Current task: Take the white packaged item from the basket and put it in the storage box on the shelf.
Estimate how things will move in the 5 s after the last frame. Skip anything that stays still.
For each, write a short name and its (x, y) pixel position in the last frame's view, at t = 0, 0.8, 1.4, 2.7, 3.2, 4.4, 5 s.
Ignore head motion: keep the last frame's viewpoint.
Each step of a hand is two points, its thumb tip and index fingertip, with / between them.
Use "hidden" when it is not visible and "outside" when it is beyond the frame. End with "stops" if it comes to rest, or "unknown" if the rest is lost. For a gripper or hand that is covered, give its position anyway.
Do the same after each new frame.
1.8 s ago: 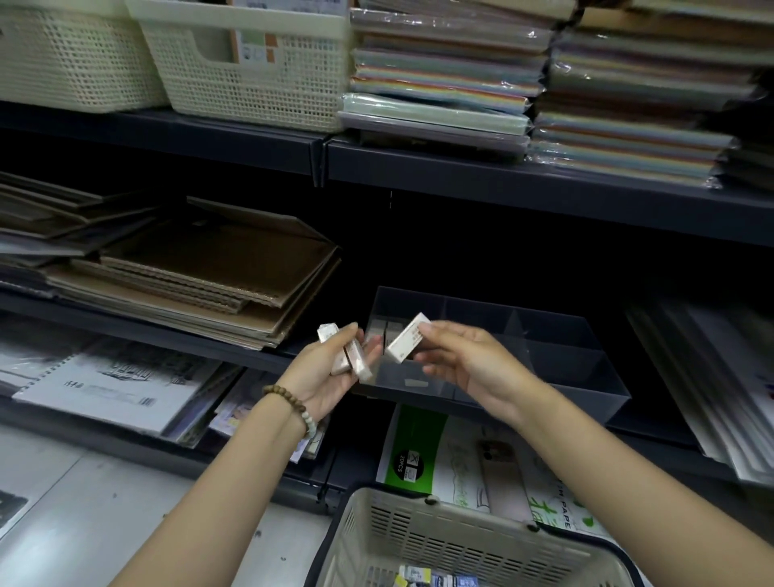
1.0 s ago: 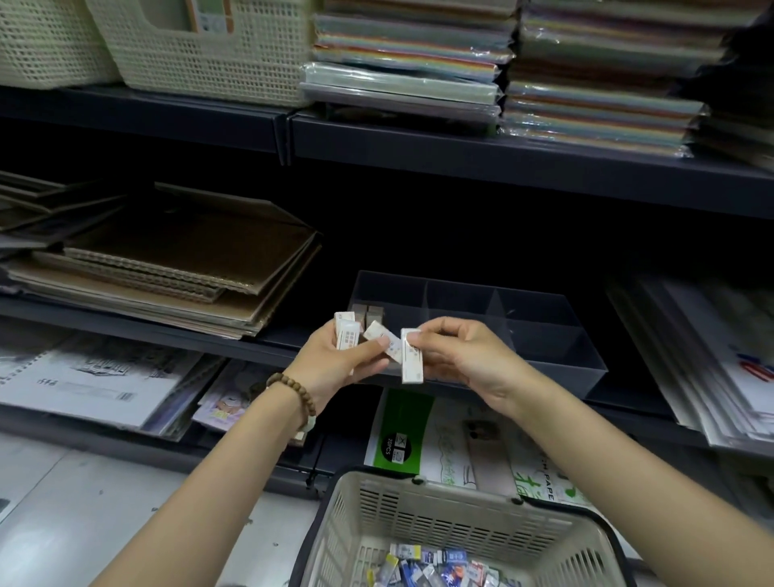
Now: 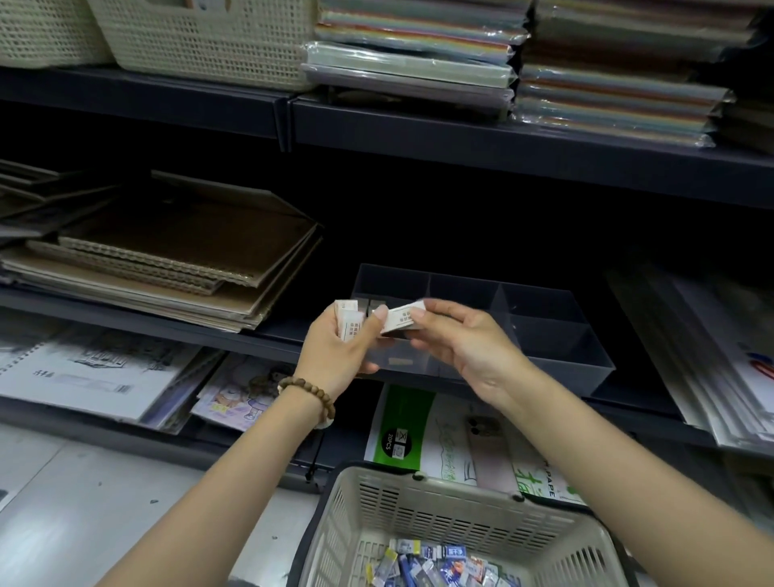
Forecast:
white packaged eraser: (403, 316) (374, 321) (370, 331) hidden hidden hidden hidden
small bunch of white packaged erasers: (348, 320) (318, 330) (330, 315) (368, 316) (370, 322) (373, 329) (372, 338)
left hand: (382, 306)/(374, 313) (335, 309)/(347, 324) (337, 296)/(355, 302) (355, 316)/(364, 303) (372, 320)/(372, 303) (356, 327)/(357, 315) (374, 325)/(355, 315)
right hand: (412, 310)/(412, 301) (366, 327)/(378, 310) (368, 294)/(368, 293) (379, 317)/(373, 307) (372, 310)/(368, 294) (372, 312)/(375, 309) (388, 319)/(379, 319)

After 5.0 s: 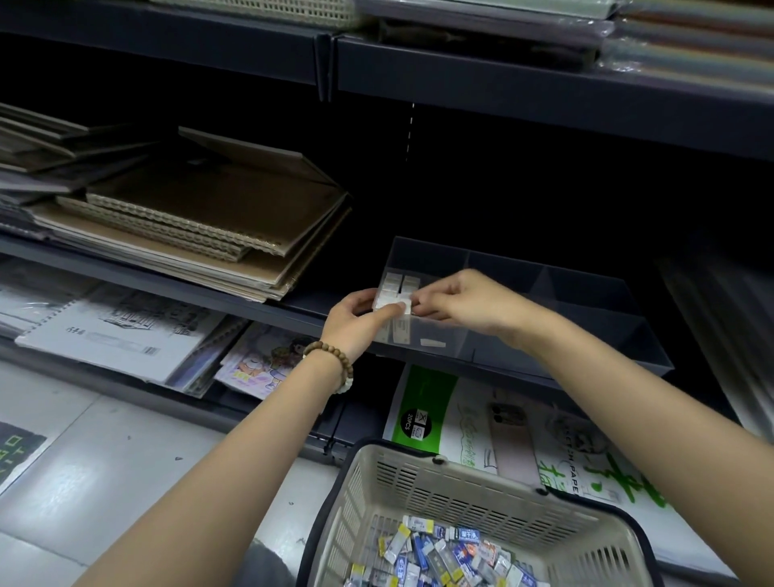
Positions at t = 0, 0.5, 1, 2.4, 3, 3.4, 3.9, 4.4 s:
left hand: (404, 303)/(384, 292) (412, 305)/(388, 288) (399, 302)/(394, 284) (425, 559)/(413, 517) outside outside outside outside
right hand: (421, 298)/(410, 297) (424, 293)/(426, 299) (410, 295)/(418, 297) (477, 546)/(465, 518) outside outside outside outside

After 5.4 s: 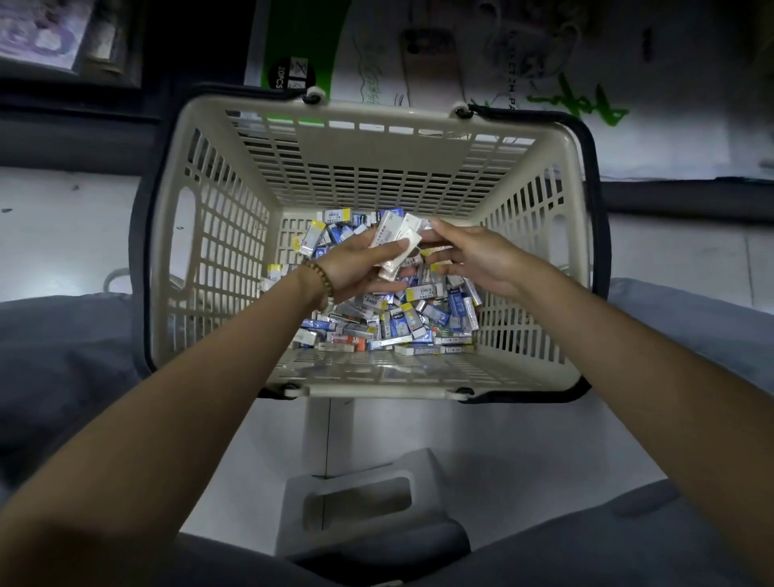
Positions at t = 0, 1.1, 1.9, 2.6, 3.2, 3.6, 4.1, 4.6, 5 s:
handful of white packaged erasers: (395, 241) (344, 221) outside hidden hidden hidden hidden hidden hidden
left hand: (410, 246)/(411, 241) (357, 213)/(353, 218) outside unknown
right hand: (428, 223)/(415, 236) (427, 236)/(436, 238) outside unknown

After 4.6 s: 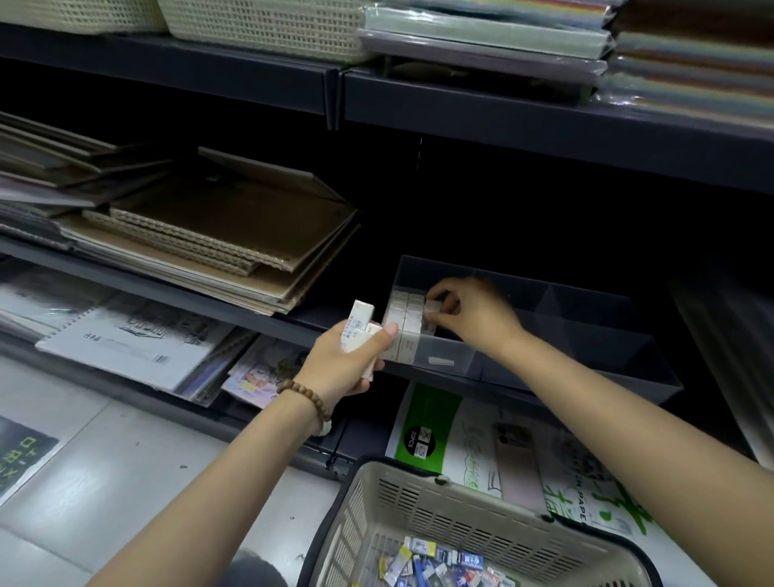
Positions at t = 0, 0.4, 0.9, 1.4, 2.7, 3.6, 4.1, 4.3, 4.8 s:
handful of white packaged erasers: (362, 333) (378, 341) (386, 339) (373, 342) (360, 342) (397, 330) (379, 329) (378, 328) (434, 349)
pair of white packaged erasers: hidden hidden hidden (401, 338) (443, 314) hidden hidden (435, 319) (435, 319)
white packaged eraser: hidden hidden hidden hidden hidden hidden (436, 325) (457, 317) (451, 342)
left hand: (395, 319)/(386, 331) (394, 324)/(403, 329) (385, 311)/(413, 328) (375, 311)/(404, 330) (363, 306)/(383, 323) (398, 318)/(413, 312) (384, 316)/(380, 306) (376, 315)/(375, 301) (430, 344)/(421, 340)
right hand: (426, 312)/(426, 294) (445, 293)/(440, 280) (398, 344)/(403, 345) (397, 346)/(394, 335) (445, 301)/(448, 285) (425, 314)/(420, 310) (427, 345)/(427, 313) (445, 336)/(447, 287) (450, 335)/(453, 322)

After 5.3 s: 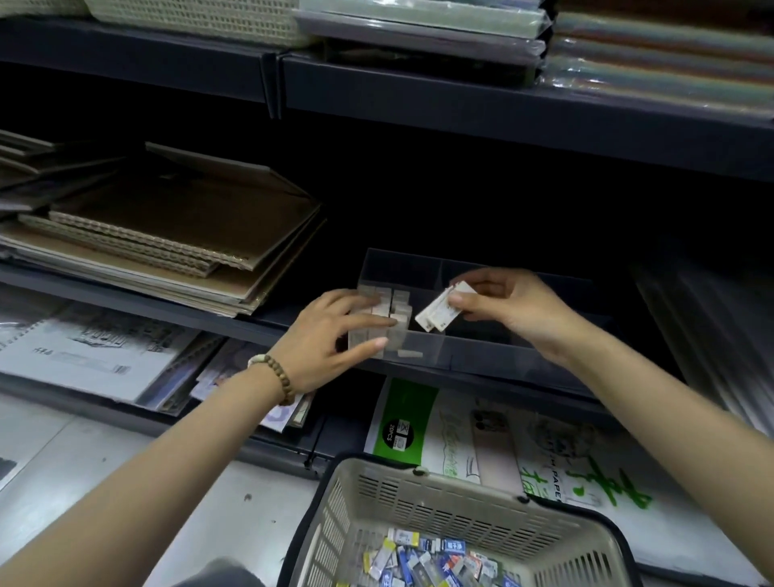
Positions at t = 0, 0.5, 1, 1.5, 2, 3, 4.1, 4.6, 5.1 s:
handful of white packaged erasers: (440, 310) (406, 309) (400, 323) (398, 332) (396, 335) (396, 337) hidden hidden hidden
white packaged eraser: (447, 305) (409, 307) (402, 323) (398, 332) (396, 335) (396, 337) hidden hidden hidden
left hand: (387, 338)/(395, 319) (394, 338)/(392, 307) (394, 332)/(388, 310) (395, 336)/(359, 276) (392, 336)/(363, 285) (374, 339)/(365, 299) outside outside outside
right hand: (449, 300)/(448, 283) (401, 302)/(406, 284) (404, 306)/(402, 305) (401, 320)/(407, 320) (395, 312)/(403, 316) (390, 322)/(409, 310) outside outside outside

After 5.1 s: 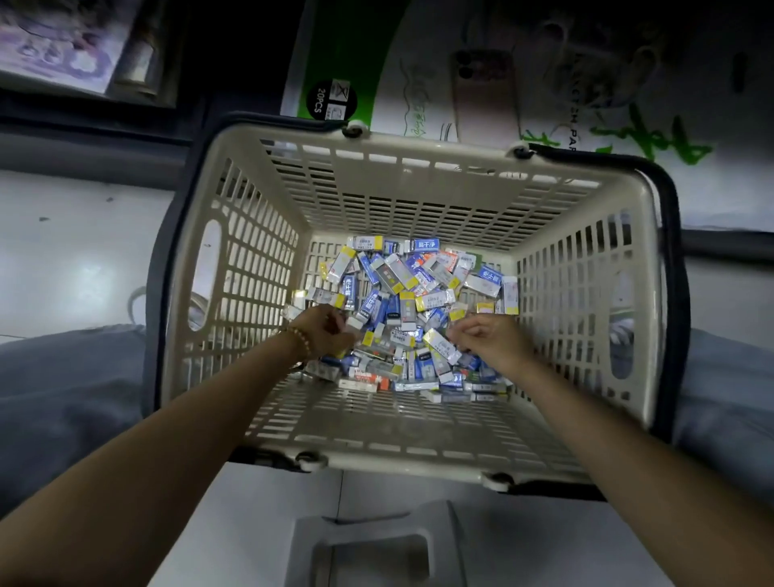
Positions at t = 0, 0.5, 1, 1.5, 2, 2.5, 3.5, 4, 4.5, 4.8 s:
bunch of white and yellow packaged erasers: hidden hidden hidden (357, 315) (405, 303) (381, 293) (383, 282) (388, 289) (384, 280) (364, 288)
white packaged eraser: hidden (481, 287) (481, 287) (482, 286) (430, 296) hidden hidden hidden hidden hidden
white eraser with yellow end: hidden hidden hidden hidden hidden hidden (404, 286) (402, 295) (398, 286) (379, 298)
left hand: (354, 338)/(340, 333) (343, 373)/(348, 365) (342, 380)/(357, 364) (366, 294)/(375, 310) (421, 279)/(427, 301) (389, 281)/(399, 290) (382, 268)/(393, 280) (399, 282)/(395, 287) (397, 268)/(380, 276) (378, 282)/(375, 287)
right hand: (446, 335)/(450, 332) (419, 397)/(427, 384) (441, 332)/(438, 331) (475, 293)/(484, 280) (437, 301)/(432, 300) (456, 267)/(463, 272) (406, 269)/(414, 267) (429, 281)/(420, 283) (515, 301)/(510, 284) (473, 282)/(475, 277)

